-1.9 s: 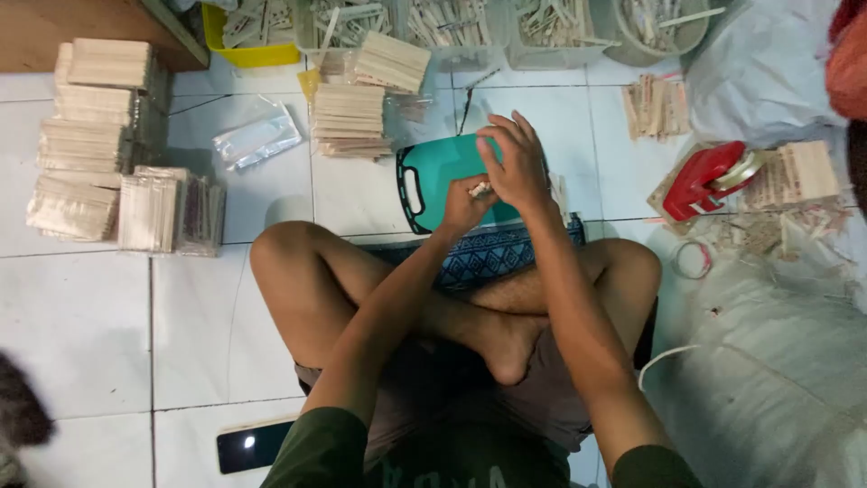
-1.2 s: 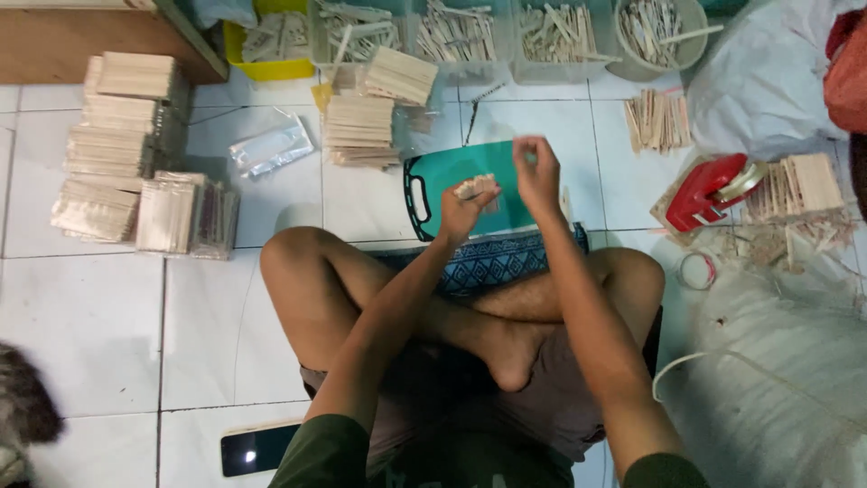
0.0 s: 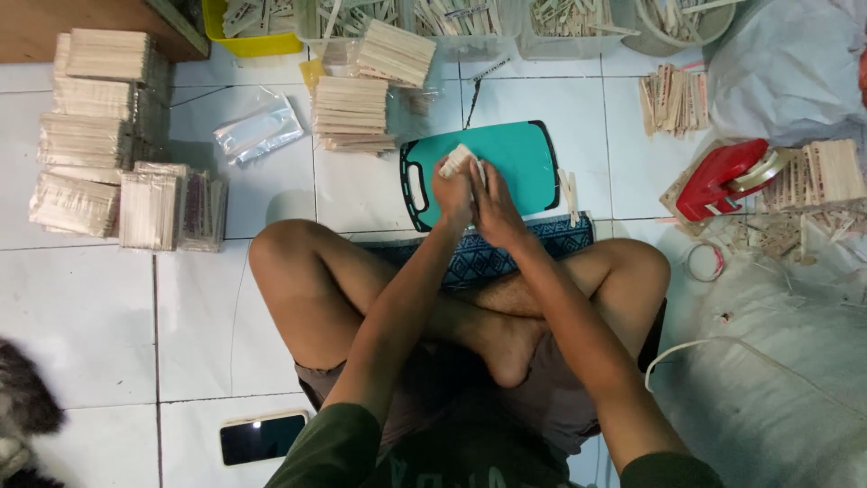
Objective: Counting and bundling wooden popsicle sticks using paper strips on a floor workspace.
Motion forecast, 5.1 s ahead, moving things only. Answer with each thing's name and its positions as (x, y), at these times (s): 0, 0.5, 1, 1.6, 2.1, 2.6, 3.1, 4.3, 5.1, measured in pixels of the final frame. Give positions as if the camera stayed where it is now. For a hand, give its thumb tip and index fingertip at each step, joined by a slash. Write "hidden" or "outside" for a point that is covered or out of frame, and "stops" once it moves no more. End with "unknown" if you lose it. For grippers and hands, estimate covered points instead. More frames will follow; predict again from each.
bundle of wooden popsicle sticks: (458, 163) (472, 186) (461, 193) (461, 187) (459, 188) (459, 188) (459, 188) (463, 179) (466, 188)
small clear plastic bag: hidden hidden hidden hidden hidden hidden hidden (409, 201) (439, 191)
left hand: (469, 154)/(453, 153) (486, 185)/(469, 149) (450, 207)/(456, 177) (282, 146)/(284, 129) (268, 138)/(267, 133) (242, 127)/(233, 95) (274, 144)/(264, 133) (408, 198)/(416, 199) (437, 197)/(435, 189)
right hand: (470, 196)/(470, 160) (462, 203)/(469, 168) (468, 209)/(460, 173) (456, 204)/(460, 174) (452, 204)/(455, 175) (453, 205)/(456, 176) (452, 203)/(456, 176) (456, 194)/(462, 168) (454, 201)/(477, 197)

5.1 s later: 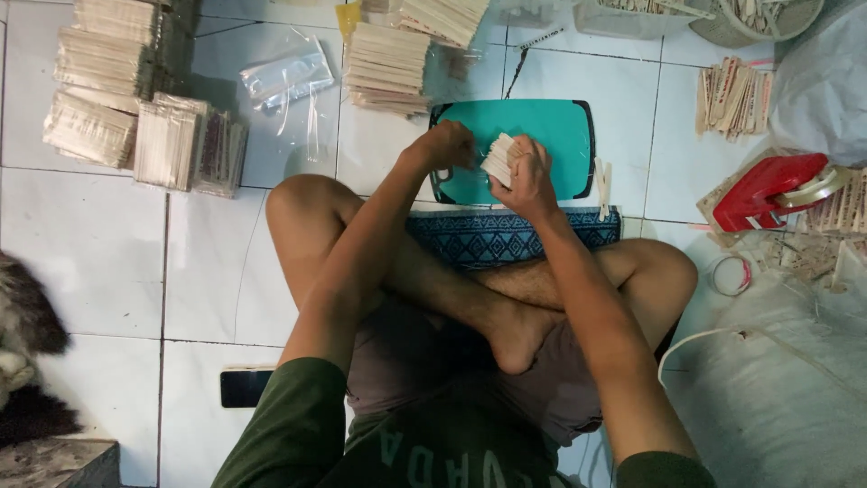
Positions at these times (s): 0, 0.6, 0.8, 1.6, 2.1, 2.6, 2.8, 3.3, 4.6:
small clear plastic bag: (473, 160) (473, 158) (474, 155) (474, 155) (475, 157) (481, 156) (485, 165) (492, 153) (494, 160)
left hand: (470, 167)/(469, 158) (475, 157)/(469, 149) (478, 152)/(471, 145) (479, 143)/(480, 139) (484, 138)/(484, 137) (492, 139)/(491, 134) (495, 149)/(491, 141) (480, 174)/(500, 128) (486, 184)/(491, 142)
right hand: (488, 173)/(513, 171) (488, 173)/(513, 170) (490, 169)/(514, 170) (488, 170)/(513, 167) (490, 170)/(512, 168) (487, 176)/(510, 170) (486, 182)/(505, 168) (490, 176)/(508, 145) (522, 159)/(530, 146)

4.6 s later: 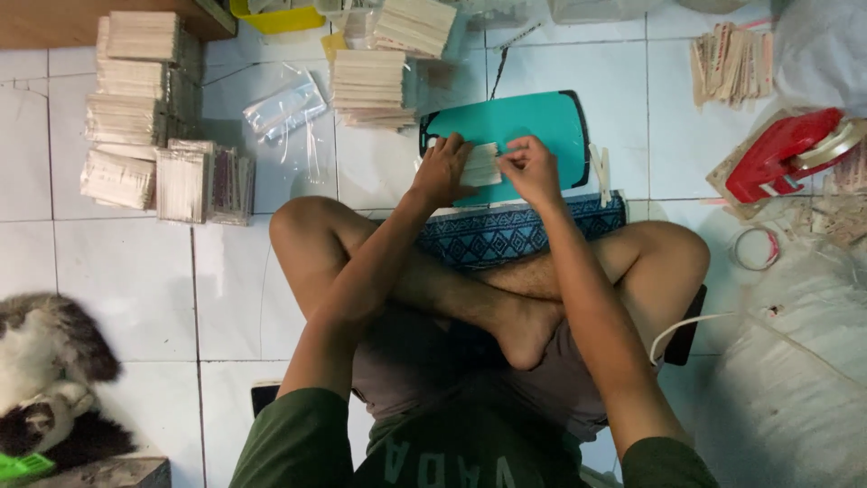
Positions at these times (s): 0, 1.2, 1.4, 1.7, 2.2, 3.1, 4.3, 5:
plastic-wrapped pack of sticks: (118, 179) (118, 179) (118, 179) (118, 179) (118, 179) (118, 179) (94, 166) (81, 168)
left hand: (472, 190)/(471, 148) (487, 203)/(483, 137) (482, 200)/(480, 135) (493, 193)/(478, 129) (497, 188)/(478, 127) (202, 150)/(146, 132) (123, 203)/(101, 161) (196, 155)/(116, 123)
right hand: (502, 161)/(508, 148) (498, 138)/(502, 128) (503, 146)/(505, 136) (529, 146)/(528, 132) (506, 162)/(509, 150) (528, 149)/(527, 137) stops

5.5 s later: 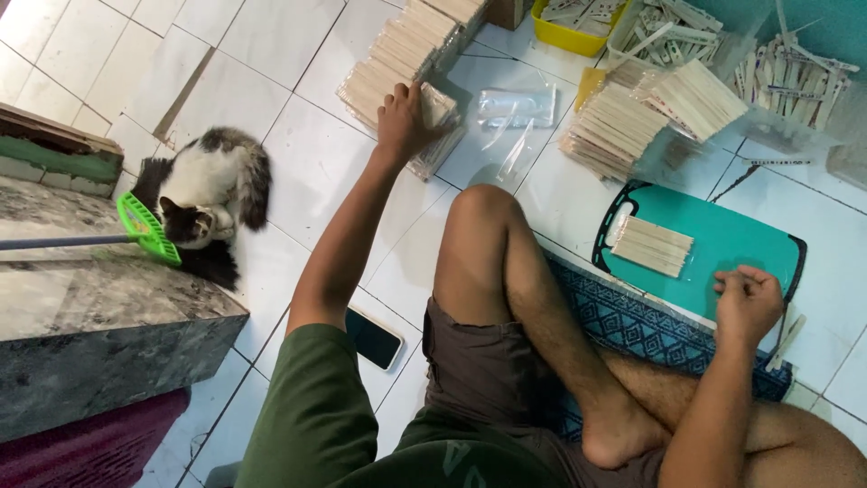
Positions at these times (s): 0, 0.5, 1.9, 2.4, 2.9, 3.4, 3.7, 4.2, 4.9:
plastic-wrapped pack of sticks: (367, 89) (377, 85) (389, 89) (398, 84) (397, 97) stops
left hand: (452, 128)/(416, 79) (411, 83)/(369, 56) (349, 113)/(366, 66) (377, 78)/(386, 70) (371, 95)/(373, 91) (556, 152)/(561, 126) (713, 275)/(742, 255) (710, 277)/(736, 258) (702, 291)/(721, 275)
right hand: (736, 277)/(742, 269) (736, 275)/(744, 266) (740, 287)/(747, 275) (746, 291)/(751, 281) (723, 294)/(737, 285) outside outside outside outside

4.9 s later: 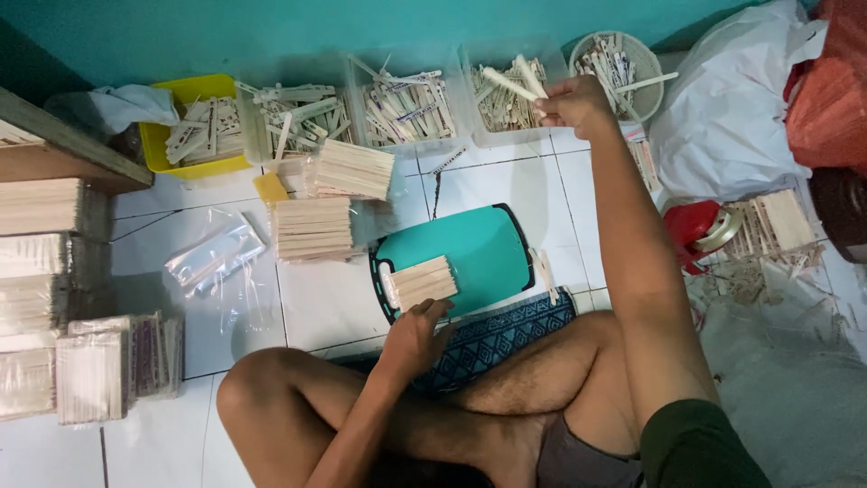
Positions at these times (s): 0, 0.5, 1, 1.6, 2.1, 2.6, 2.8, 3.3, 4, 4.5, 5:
bundle of wooden popsicle sticks: (424, 283) (424, 283) (424, 283) (424, 283) (415, 277) (418, 274) (415, 273) stops
printed wooden popsicle stick: (512, 85) (556, 81) (433, 336) (463, 285) (479, 279) (450, 298) (449, 299) (460, 288) (458, 290) (458, 291) (443, 297)
plain wooden popsicle stick: (531, 79) (560, 85) (415, 285) (413, 287) (408, 267) stops
left hand: (449, 328)/(449, 307) (447, 332)/(450, 309) (427, 287)/(411, 288) (408, 300)/(394, 271) (415, 307)/(416, 266) (412, 302)/(422, 266) (412, 300)/(422, 267) (422, 294)/(417, 263) (422, 292)/(420, 261) (436, 295)/(419, 261) (437, 292)/(416, 260)
right hand: (538, 104)/(545, 100) (573, 109)/(573, 84) (441, 355)/(431, 354) (472, 309)/(468, 298) (505, 283)/(488, 277) (473, 296)/(458, 292) (472, 297)/(458, 296) (486, 284)/(480, 280) (485, 281)/(477, 280) (485, 286)/(477, 282) (463, 294)/(457, 279)

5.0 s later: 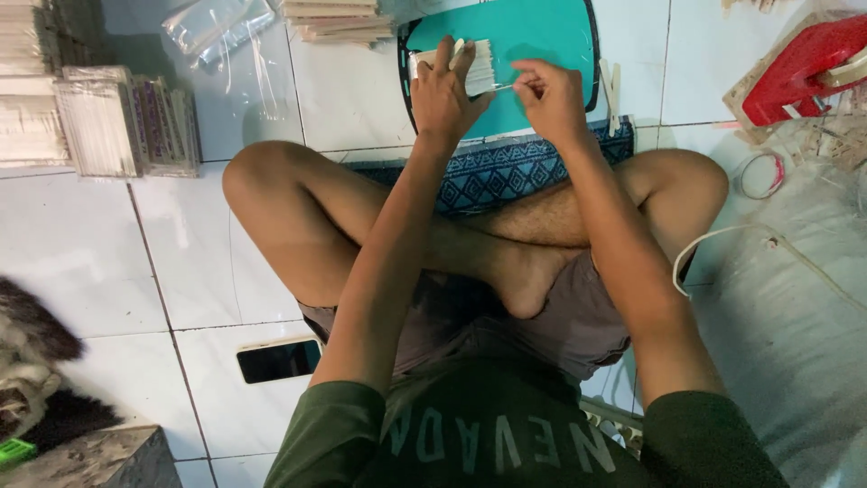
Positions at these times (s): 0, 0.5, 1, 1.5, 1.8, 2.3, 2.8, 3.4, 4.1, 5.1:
bundle of wooden popsicle sticks: (459, 70) (455, 70) (456, 72) (455, 71) (448, 77) (467, 70) (491, 71) (489, 69) (494, 66) (499, 71)
small clear plastic bag: (463, 70) (461, 70) (460, 72) (461, 72) (454, 77) (470, 70) (492, 71) (490, 69) (495, 66) (500, 71)
plain wooden popsicle stick: (457, 50) (457, 49) (457, 54) (465, 55) (462, 61) (433, 63) (439, 51) (435, 43) (437, 43) (451, 51)
left hand: (486, 93)/(469, 43) (489, 90)/(471, 38) (484, 95)/(472, 44) (491, 90)/(477, 40) (482, 101)/(471, 46) (441, 104)/(449, 85) (473, 82)/(473, 71) (478, 80)/(465, 73) (480, 86)/(461, 78) (482, 95)/(481, 78)
right hand: (517, 89)/(514, 65) (511, 95)/(504, 75) (507, 93)/(510, 67) (499, 93)/(504, 64) (492, 103)/(499, 72) (516, 82)/(519, 57) (532, 55)/(541, 45) (526, 49)/(531, 58) (539, 45)/(536, 54) (536, 46)/(540, 53)

